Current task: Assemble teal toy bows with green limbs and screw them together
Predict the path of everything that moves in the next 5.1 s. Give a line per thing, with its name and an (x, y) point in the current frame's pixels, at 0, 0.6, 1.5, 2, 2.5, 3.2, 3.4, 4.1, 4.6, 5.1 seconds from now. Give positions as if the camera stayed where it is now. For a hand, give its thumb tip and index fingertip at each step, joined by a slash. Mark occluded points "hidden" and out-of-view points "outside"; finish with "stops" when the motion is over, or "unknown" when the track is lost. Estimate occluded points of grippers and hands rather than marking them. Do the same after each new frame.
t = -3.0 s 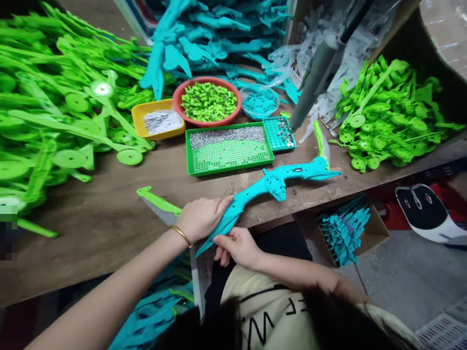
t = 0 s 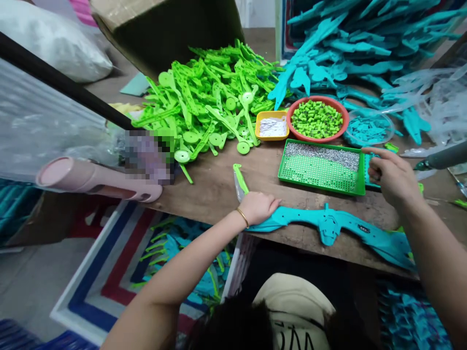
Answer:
teal toy bow with green limbs: (328, 224) (330, 219) (330, 221) (355, 228) (350, 229) (346, 230) (361, 238) (351, 230) (341, 219) (347, 214)
dark grey electric screwdriver: (447, 157) (447, 157) (447, 157) (361, 151) (305, 146) (291, 151) (264, 158) (254, 151) (272, 146) (294, 145)
left hand: (280, 200)/(269, 205) (280, 197)/(267, 202) (282, 197)/(270, 203) (265, 181)/(256, 170) (262, 179)/(260, 173) (267, 181)/(263, 178) (276, 185)/(271, 182) (279, 185)/(273, 183) (268, 181)/(264, 173) (283, 196)/(270, 180)
right hand: (369, 157)/(360, 153) (363, 222)/(360, 223) (387, 207)/(387, 199) unknown

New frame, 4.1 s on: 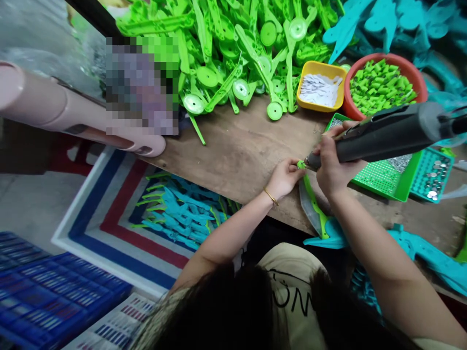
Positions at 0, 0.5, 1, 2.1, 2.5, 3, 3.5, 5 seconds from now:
teal toy bow with green limbs: (396, 241) (383, 225) (391, 223) (392, 224) (385, 214) (385, 216) (388, 220) (386, 220)
dark grey electric screwdriver: (379, 136) (436, 144) (423, 143) (401, 155) (424, 141) (439, 145) (421, 189) (453, 174)
left hand: (312, 170)/(304, 165) (301, 163)/(295, 151) (317, 185)/(298, 160) (318, 184)/(301, 168) (323, 199)/(299, 174) (322, 198)/(299, 175) (324, 197)/(300, 173) (316, 190)/(300, 172)
right hand: (323, 138)/(333, 121) (397, 127)/(425, 110) (377, 134)/(393, 126) (358, 152)/(373, 130) (373, 132)/(382, 126) (391, 134)/(408, 126) (361, 184)/(390, 171) (406, 162)/(437, 147)

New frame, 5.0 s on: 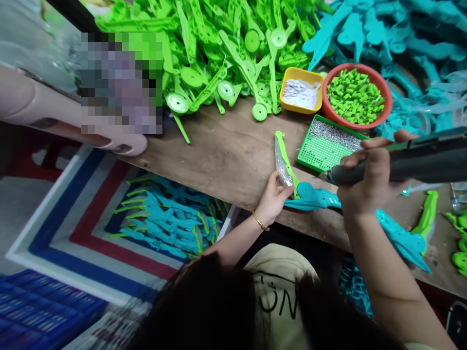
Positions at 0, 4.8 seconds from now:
teal toy bow with green limbs: (361, 211) (351, 210)
left hand: (298, 186)/(285, 171) (318, 209)/(311, 189)

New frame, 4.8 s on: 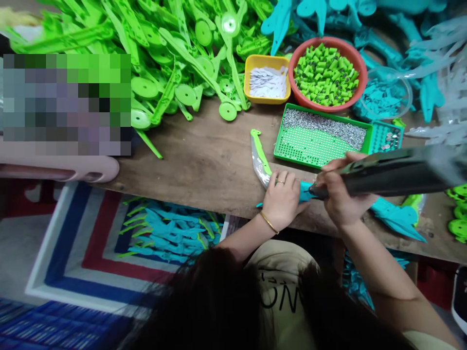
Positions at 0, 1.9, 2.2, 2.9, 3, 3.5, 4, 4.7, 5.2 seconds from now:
teal toy bow with green limbs: (337, 198) (329, 193) (322, 194) (317, 191) stops
dark grey electric screwdriver: hidden hidden (398, 160) (398, 137) (401, 153) (389, 170) (398, 140) (412, 215) (413, 219)
left hand: (305, 201)/(296, 183) (305, 193)/(297, 185) (296, 193)/(291, 184) (318, 214)/(308, 178) stops

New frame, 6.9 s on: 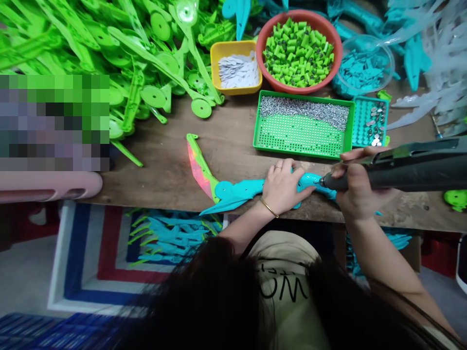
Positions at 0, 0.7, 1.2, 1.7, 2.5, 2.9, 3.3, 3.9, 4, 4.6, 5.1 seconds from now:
dark grey electric screwdriver: (405, 170) (420, 186) (422, 177) (406, 164) (425, 126) (424, 181) (408, 179) (404, 113) (402, 113) (454, 198) (466, 159)
left hand: (315, 188)/(306, 172) (317, 183)/(317, 184) (316, 191)/(306, 172) (317, 190)/(300, 175) (316, 189)/(300, 175) (318, 190)/(303, 173) (318, 190)/(304, 173) (317, 189)/(303, 173) (317, 190)/(303, 173) (315, 189)/(303, 170) (332, 204)/(325, 180)
right hand: (348, 167)/(366, 153) (372, 177)/(400, 160) (361, 172)/(382, 159) (342, 158)/(367, 140) (382, 120)/(407, 103) (363, 173)/(391, 156) (340, 173)/(353, 157) (347, 115)/(367, 97) (348, 111)/(368, 93) (396, 184)/(435, 168) (398, 146)/(435, 125)

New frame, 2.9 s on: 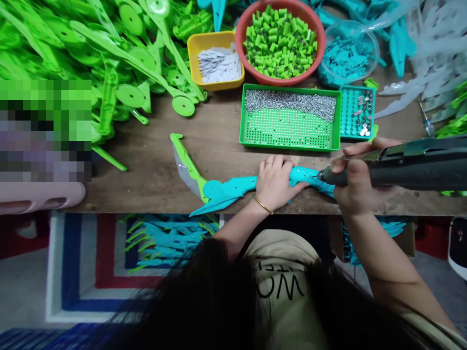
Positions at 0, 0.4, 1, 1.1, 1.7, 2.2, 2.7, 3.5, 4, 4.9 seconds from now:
teal toy bow with green limbs: (281, 180) (279, 180) (280, 179) (280, 179) (280, 178) (275, 180) (264, 177) stops
dark grey electric screwdriver: (405, 167) (391, 167) (386, 99) (384, 99) (434, 183) (445, 142) (405, 93) (435, 173) (443, 87) outside
left hand: (308, 184)/(293, 168) (308, 184)/(294, 168) (308, 183)/(293, 168) (308, 184)/(293, 168) (306, 183)/(293, 165) (324, 197)/(316, 173) (324, 205)/(329, 179) (326, 196)/(325, 175) stops
right hand: (346, 163)/(373, 144) (325, 165)/(338, 148) (330, 105)/(350, 85) (330, 100)/(349, 80) (379, 172)/(416, 154) (379, 134)/(415, 109) (351, 97)/(374, 77) (366, 169)/(384, 153) (383, 91)/(407, 78) (408, 188)/(451, 168)

